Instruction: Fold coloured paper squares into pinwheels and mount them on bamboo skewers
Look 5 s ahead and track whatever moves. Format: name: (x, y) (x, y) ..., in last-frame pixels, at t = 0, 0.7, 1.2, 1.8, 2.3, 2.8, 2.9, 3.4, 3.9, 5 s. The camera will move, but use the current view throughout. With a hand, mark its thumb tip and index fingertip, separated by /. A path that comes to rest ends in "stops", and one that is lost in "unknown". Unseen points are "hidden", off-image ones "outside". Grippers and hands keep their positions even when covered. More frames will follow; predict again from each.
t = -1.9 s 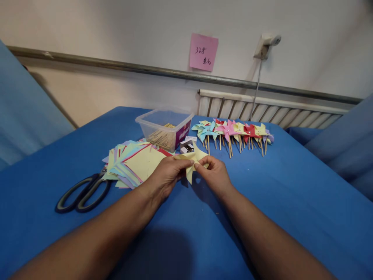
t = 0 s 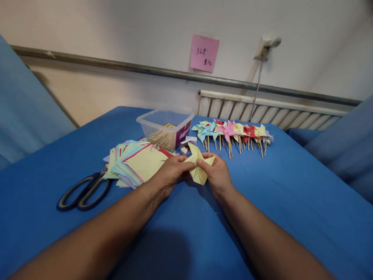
pale yellow paper pinwheel: (197, 163) (198, 161) (191, 156) (191, 156) (194, 159) stops
left hand: (199, 165)/(198, 163) (199, 163)/(198, 164) (190, 155)/(190, 153) (190, 156)/(189, 156) (195, 160)/(191, 163) unknown
right hand: (197, 159)/(202, 156) (200, 158)/(205, 157) (204, 156)/(208, 151) (194, 163)/(194, 165) (197, 161)/(199, 165) stops

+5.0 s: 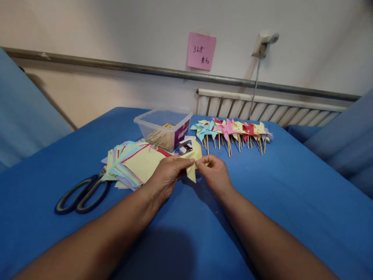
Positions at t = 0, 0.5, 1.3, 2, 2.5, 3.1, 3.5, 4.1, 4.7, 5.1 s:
pale yellow paper pinwheel: (194, 159) (193, 159) (196, 160) (192, 167) (168, 138) (170, 140) (169, 140) (171, 141) (171, 141) (174, 142)
right hand: (197, 161)/(199, 166) (195, 162)/(198, 167) (197, 159)/(202, 154) (191, 167)/(195, 161) (200, 158)/(199, 158) (189, 150)/(190, 149) (190, 151)/(188, 152) (189, 148)/(188, 149) (200, 162)/(197, 162) (207, 159)/(203, 157)

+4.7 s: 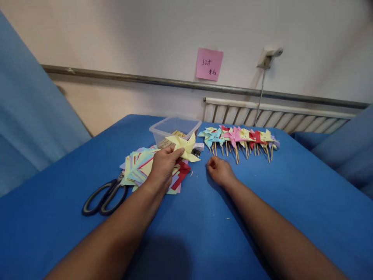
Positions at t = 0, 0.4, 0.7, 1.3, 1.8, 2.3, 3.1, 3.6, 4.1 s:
pale yellow paper pinwheel: (185, 148) (188, 149) (194, 155) (199, 160) stops
left hand: (186, 150)/(183, 151) (188, 151)/(185, 152) (195, 157)/(192, 160) (200, 161)/(198, 163) stops

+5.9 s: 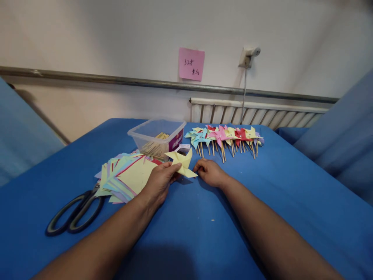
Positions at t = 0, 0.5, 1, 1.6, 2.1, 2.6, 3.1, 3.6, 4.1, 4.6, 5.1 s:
pale yellow paper pinwheel: (183, 164) (183, 164) (183, 164) (184, 165) (183, 164) (186, 166) (188, 167) stops
small metal thumbtack: hidden hidden hidden hidden (197, 169) (189, 171) stops
left hand: (184, 164)/(182, 165) (183, 164)/(181, 166) (184, 165)/(182, 166) (184, 165)/(182, 168) (184, 165)/(181, 169) (188, 168)/(185, 172) (191, 169)/(187, 175) (192, 170)/(188, 174) (191, 170)/(189, 173) (190, 171)/(189, 175) (190, 173)/(189, 176)
right hand: (201, 172)/(194, 173) (198, 180)/(195, 178) (194, 177)/(192, 177) (194, 178)/(194, 179) (199, 169)/(197, 170) (191, 173)/(191, 173) stops

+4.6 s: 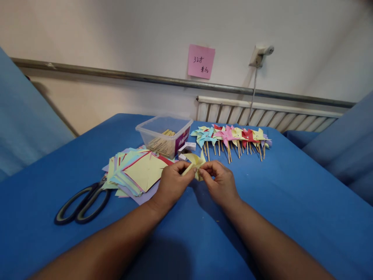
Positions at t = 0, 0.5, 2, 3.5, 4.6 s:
left hand: (197, 169)/(195, 172) (197, 171)/(196, 174) (199, 170)/(196, 173) (198, 171)/(196, 171) (199, 171)/(198, 164)

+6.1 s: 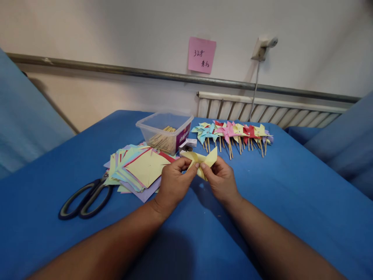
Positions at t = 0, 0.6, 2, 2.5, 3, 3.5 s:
pale yellow paper pinwheel: (199, 162) (200, 163) (198, 162) (198, 162) (201, 157) (190, 159)
right hand: (201, 164)/(201, 160) (202, 165)/(202, 161) (199, 165)/(199, 160) (199, 165)/(199, 161) (209, 163)/(206, 163) (202, 168)/(193, 163)

